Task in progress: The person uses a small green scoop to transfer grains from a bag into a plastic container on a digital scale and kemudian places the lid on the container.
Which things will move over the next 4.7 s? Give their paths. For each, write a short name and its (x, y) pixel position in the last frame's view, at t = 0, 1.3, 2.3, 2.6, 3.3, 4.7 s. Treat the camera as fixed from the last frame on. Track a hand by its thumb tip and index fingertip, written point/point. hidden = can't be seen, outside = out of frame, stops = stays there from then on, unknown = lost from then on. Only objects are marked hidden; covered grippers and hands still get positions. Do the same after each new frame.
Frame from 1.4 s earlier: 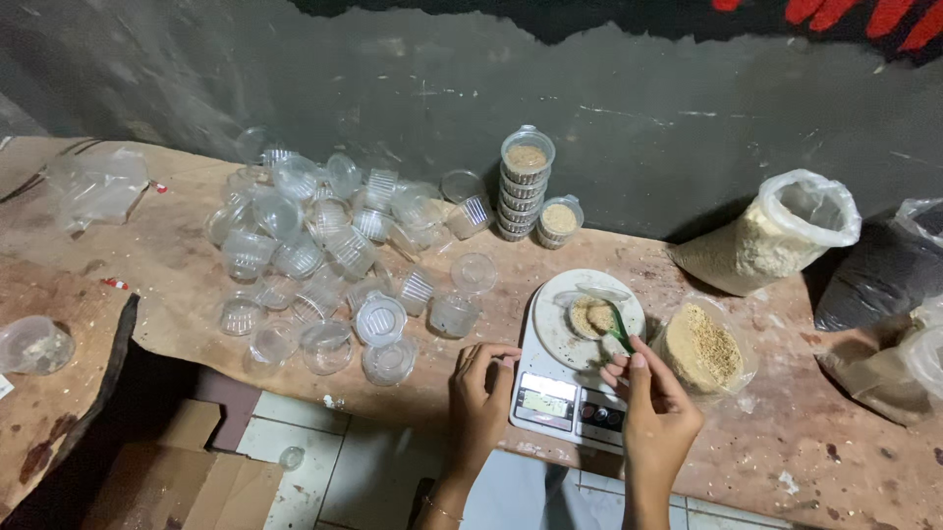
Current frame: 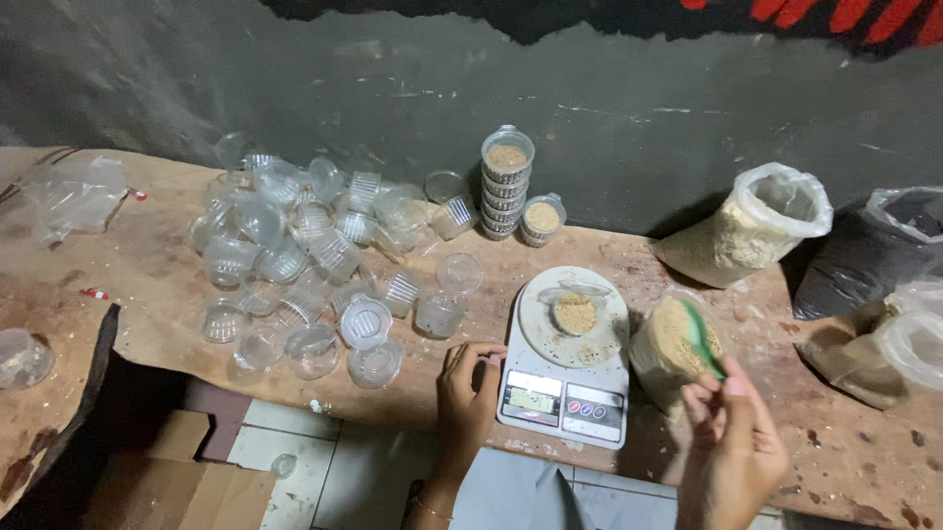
small green scoop: (701, 343) (699, 359) stops
small clear lidded plastic container: (575, 314) (586, 321) (583, 301) (562, 200) (551, 211) (551, 211)
small clear lidded plastic container: (256, 349) (256, 349) (256, 349) (256, 349) (256, 349) (284, 269)
left hand: (492, 361)/(504, 353) (593, 355)/(601, 291) (565, 317)/(602, 306) (551, 225)/(578, 206) (505, 296)/(519, 280) (263, 275)/(256, 266)
right hand: (732, 383)/(728, 363) (727, 410)/(732, 387) (651, 416)/(640, 406) (655, 418)/(640, 411) stops

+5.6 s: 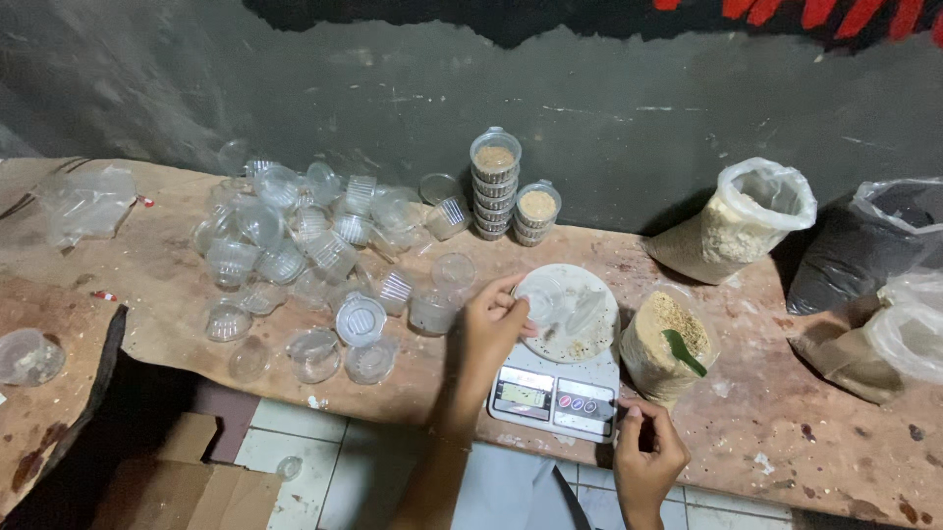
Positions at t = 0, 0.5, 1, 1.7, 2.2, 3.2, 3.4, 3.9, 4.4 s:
small clear lidded plastic container: (539, 308) (548, 312) (549, 313) (547, 313) (549, 312) (549, 313) (551, 318) stops
left hand: (525, 302)/(524, 275) (534, 303)/(536, 284) (534, 304)/(529, 285) (526, 294)/(519, 282) (529, 302)/(529, 293) (529, 304)/(530, 297) (530, 310)/(533, 308) (532, 306)/(530, 311) (538, 311)/(528, 327)

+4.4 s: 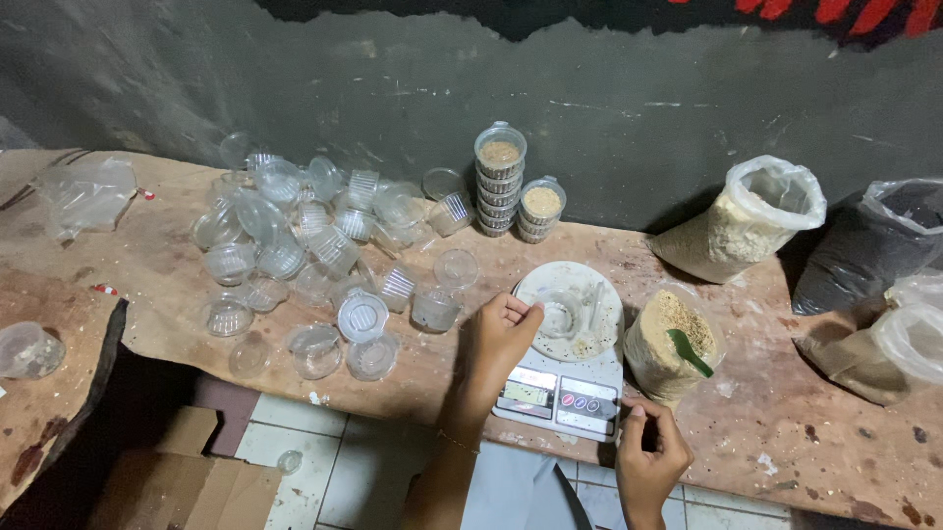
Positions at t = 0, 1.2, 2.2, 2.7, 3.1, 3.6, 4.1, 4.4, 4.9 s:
small green scoop: (687, 350) (687, 350) (687, 350) (687, 350) (678, 347) (701, 344) (706, 327) (698, 346) (710, 354)
left hand: (540, 308)/(530, 324) (541, 306)/(530, 321) (538, 309)/(529, 324) (525, 303)/(521, 318) (501, 336)/(498, 333) (570, 344)/(543, 274) (585, 357)/(573, 311) (668, 435)/(635, 343) (664, 437)/(646, 348)
right hand: (642, 410)/(626, 403) (640, 410)/(625, 403) (642, 410)/(625, 403) (655, 412)/(642, 405) (670, 371)/(691, 332) (728, 349)/(722, 347) (735, 341)/(722, 333) (726, 337)/(710, 346) (746, 354)/(721, 346)

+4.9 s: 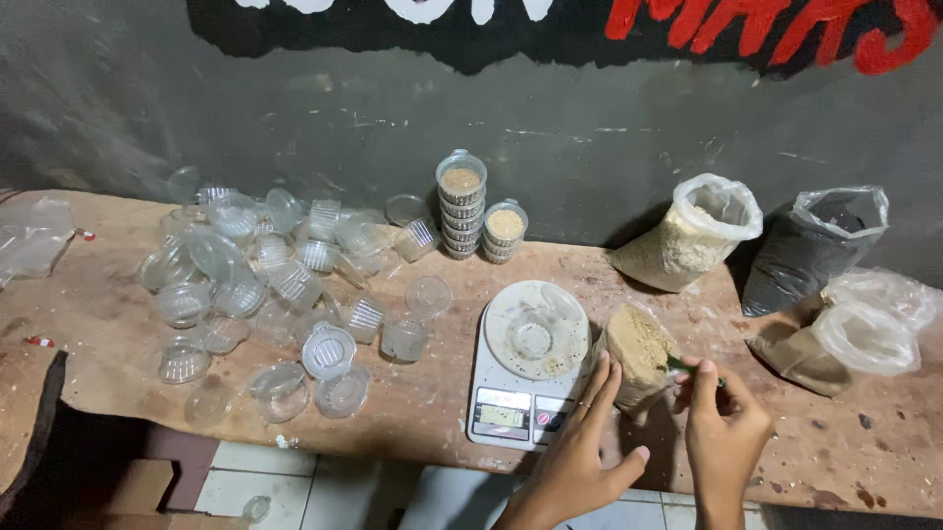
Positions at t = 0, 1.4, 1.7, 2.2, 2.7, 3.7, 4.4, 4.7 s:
small green scoop: (676, 364) (587, 355) (562, 340) (554, 337) (556, 329) (661, 365) (686, 360) (659, 360)
left hand: (642, 452)/(618, 365) (497, 378)/(506, 332) (500, 380)/(510, 336) (505, 382)/(516, 340) (509, 384)/(519, 343) (645, 462)/(631, 383) (456, 380)/(477, 379) (458, 376)/(478, 383)
right hand: (709, 362)/(686, 356) (627, 374)/(612, 359) (594, 357)/(584, 344) (582, 356)/(574, 341) (575, 362)/(568, 342) (694, 373)/(675, 365) (729, 387)/(715, 368) (692, 383)/(682, 368)

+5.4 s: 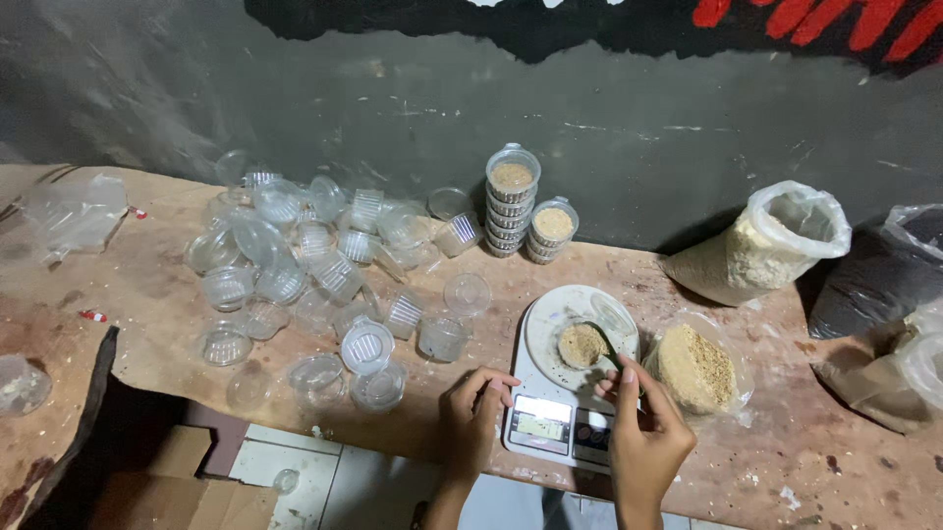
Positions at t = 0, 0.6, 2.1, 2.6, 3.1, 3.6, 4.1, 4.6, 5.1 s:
small green scoop: (601, 340) (713, 365) (696, 373) (605, 349) (648, 347) (706, 385) (723, 381) (733, 379) (615, 357)
left hand: (493, 384)/(515, 394) (493, 381)/(514, 393) (494, 385)/(515, 393) (494, 384)/(515, 396) (494, 388)/(512, 405) (494, 388)/(509, 409) (495, 387)/(512, 403) (493, 389)/(508, 410) (495, 390)/(506, 411)
right hand: (631, 374)/(625, 356) (744, 398)/(741, 384) (745, 401)/(726, 385) (638, 374)/(627, 358) (682, 405)/(673, 397) (739, 402)/(724, 391) (764, 423)/(755, 395) (776, 420)/(766, 396) (654, 390)/(645, 372)

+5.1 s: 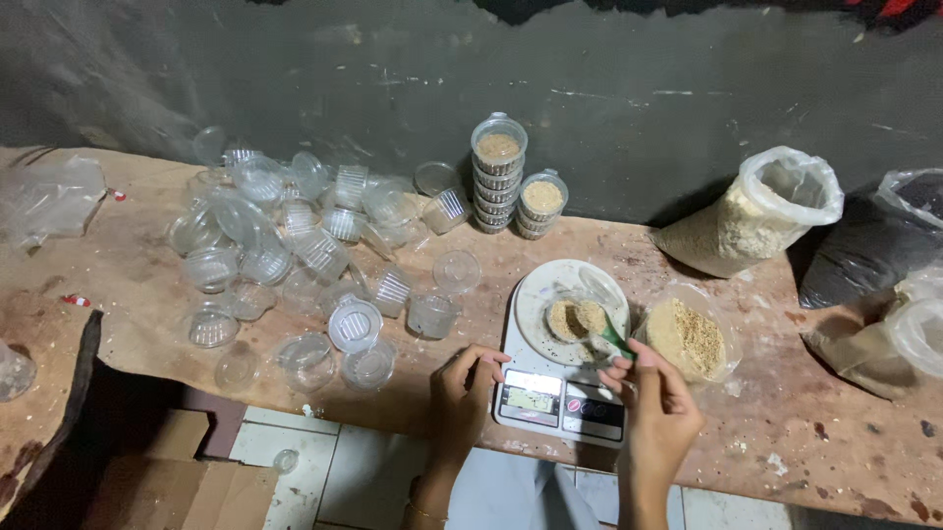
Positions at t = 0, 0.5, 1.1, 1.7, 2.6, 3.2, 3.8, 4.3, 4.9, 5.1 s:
small green scoop: (606, 328) (599, 318) (656, 335) (692, 349) (720, 350) (597, 325) (600, 318) (609, 323) (606, 320) (606, 314)
right hand: (644, 360)/(635, 343) (626, 353)/(618, 335) (707, 385)/(695, 369) (736, 366)/(716, 360) (770, 392)/(758, 373) (632, 356)/(629, 337) (633, 354)/(627, 338) (651, 362)/(647, 345) (640, 360)/(640, 339) (628, 361)/(629, 339)

